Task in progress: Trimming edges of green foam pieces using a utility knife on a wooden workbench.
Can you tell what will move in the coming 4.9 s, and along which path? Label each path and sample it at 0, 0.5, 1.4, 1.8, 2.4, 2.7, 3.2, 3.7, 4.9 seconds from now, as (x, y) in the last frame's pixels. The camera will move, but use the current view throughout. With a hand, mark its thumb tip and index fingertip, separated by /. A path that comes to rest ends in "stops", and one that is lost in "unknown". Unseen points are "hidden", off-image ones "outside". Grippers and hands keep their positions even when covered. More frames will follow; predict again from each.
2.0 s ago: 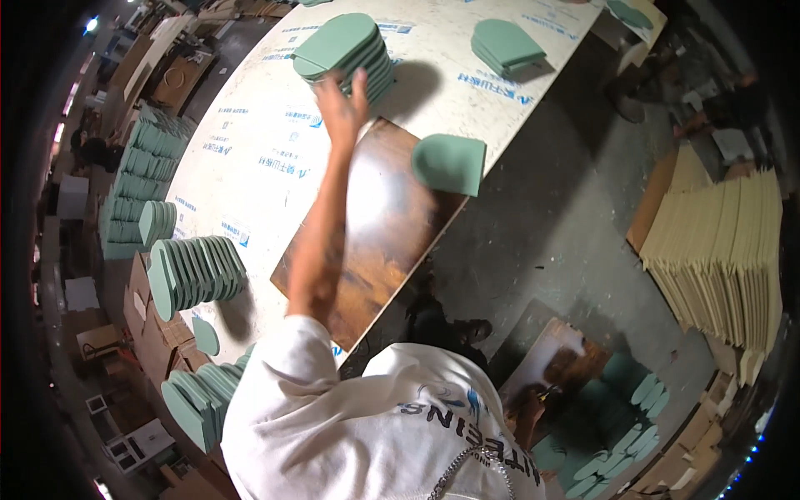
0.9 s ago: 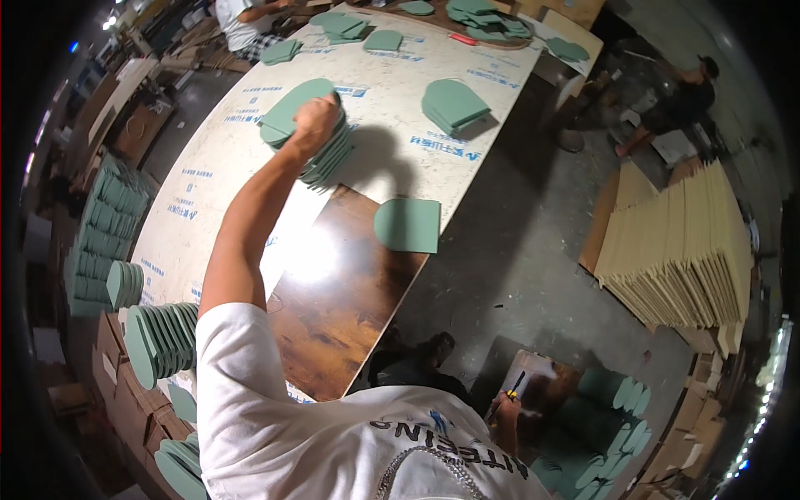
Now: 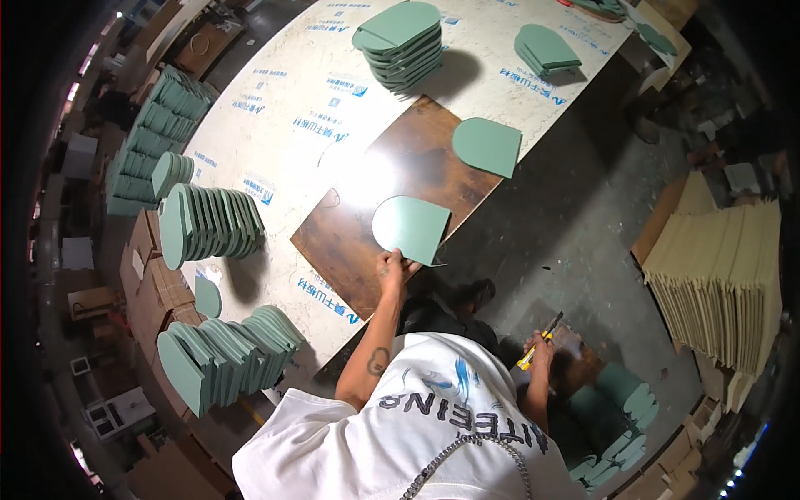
yellow utility knife: (539, 343) (478, 307) (457, 301) (458, 313) (475, 254) (466, 272) (458, 290) (456, 303) (453, 268)
green arch-shaped foam piece: (411, 229) (415, 226) (419, 232) (420, 232) (413, 241) (398, 220) (407, 235) (405, 239) (412, 235)
left hand: (396, 248)/(396, 252) (432, 221)/(421, 194) (432, 228)/(418, 206) (434, 232)/(420, 210) (402, 226)/(399, 224) (397, 245)/(411, 232) (429, 233)/(415, 207) (431, 237)/(415, 212) (429, 224)/(415, 210)
right hand: (537, 329)/(535, 336) (472, 297)/(474, 297) (450, 291)/(459, 298) (451, 300)/(455, 300) (463, 239)/(467, 235) (465, 255)/(465, 259) (450, 276)/(456, 280) (448, 293)/(454, 299) (448, 254)/(455, 247)

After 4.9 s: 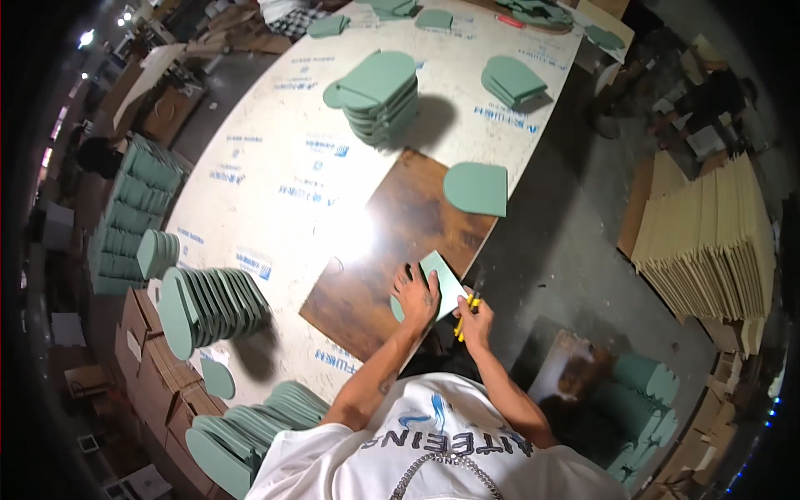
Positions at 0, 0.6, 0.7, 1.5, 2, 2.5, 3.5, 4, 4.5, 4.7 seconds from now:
yellow utility knife: (468, 310) (515, 230) (518, 230) (536, 283) (517, 329) (485, 329) (483, 345) (472, 338) (472, 347) (464, 327)
green arch-shaped foam piece: (426, 289) (484, 184) stops
green arch-shaped foam piece: (379, 76) (379, 76) (382, 75) (320, 76) (412, 288) (420, 300) stops
left hand: (436, 273)/(420, 262) (387, 88)/(359, 70) (408, 91)/(374, 65) (294, 79)/(298, 89) (412, 312)/(423, 321) (435, 282)/(413, 264) stops
right hand: (461, 298)/(465, 290) (506, 222)/(509, 227) (510, 227)/(517, 228) (534, 265)/(534, 265) (510, 316)/(509, 315) (476, 322)/(481, 320) (476, 338)/(481, 336) (466, 334)/(475, 329) (464, 340)/(472, 332) (451, 322)/(457, 306)

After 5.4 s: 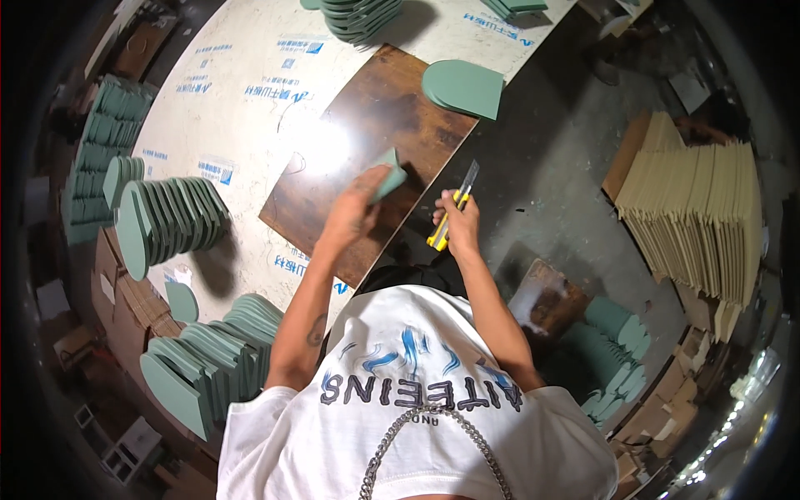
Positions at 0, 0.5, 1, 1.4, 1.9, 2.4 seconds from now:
yellow utility knife: (455, 207) (447, 250) (446, 265) (441, 257) (436, 231) (493, 170)
green arch-shaped foam piece: (386, 176) (387, 210) (388, 211) (386, 211) (387, 208) (434, 140)
left hand: (379, 202)/(388, 169) (396, 188)/(378, 169) (401, 189)/(385, 170) (397, 190)/(385, 169) (398, 185)/(385, 165) (373, 95)/(373, 105)
right hand: (443, 193)/(446, 196) (439, 245)/(446, 243) (437, 258)/(446, 259) (434, 250)/(442, 249) (423, 224)/(427, 214) (479, 151)/(480, 156)

